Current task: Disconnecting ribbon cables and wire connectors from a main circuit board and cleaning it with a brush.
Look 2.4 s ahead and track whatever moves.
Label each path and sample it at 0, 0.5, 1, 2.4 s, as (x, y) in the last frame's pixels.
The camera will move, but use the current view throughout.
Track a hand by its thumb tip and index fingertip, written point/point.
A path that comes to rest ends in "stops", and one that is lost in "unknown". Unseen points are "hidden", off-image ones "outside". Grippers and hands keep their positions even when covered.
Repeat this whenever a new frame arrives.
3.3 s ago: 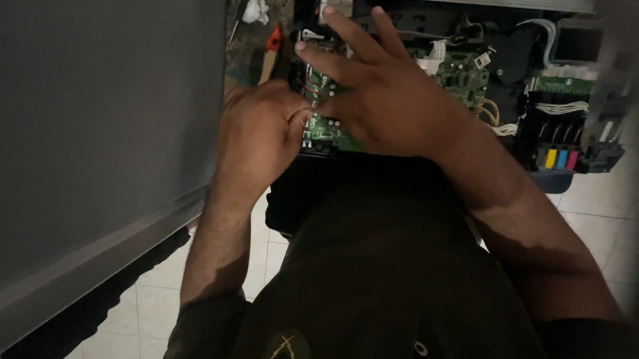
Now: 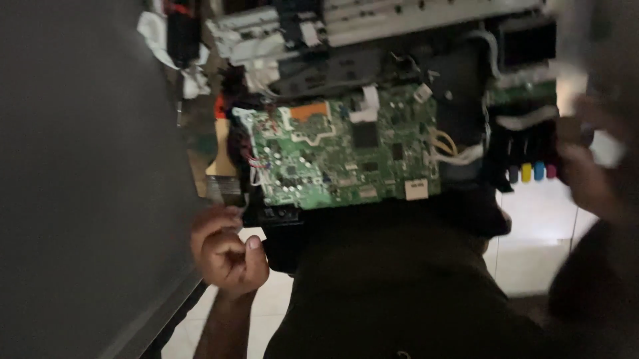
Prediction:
open printer chassis with green circuit board: (384, 105) (389, 99) (386, 90) (386, 100)
left hand: (253, 235)/(240, 247) (284, 214)/(236, 167) (282, 208)/(249, 169) (273, 208)/(250, 178)
right hand: (551, 143)/(556, 106) (582, 95)/(582, 60) outside/(586, 33) (561, 82)/outside

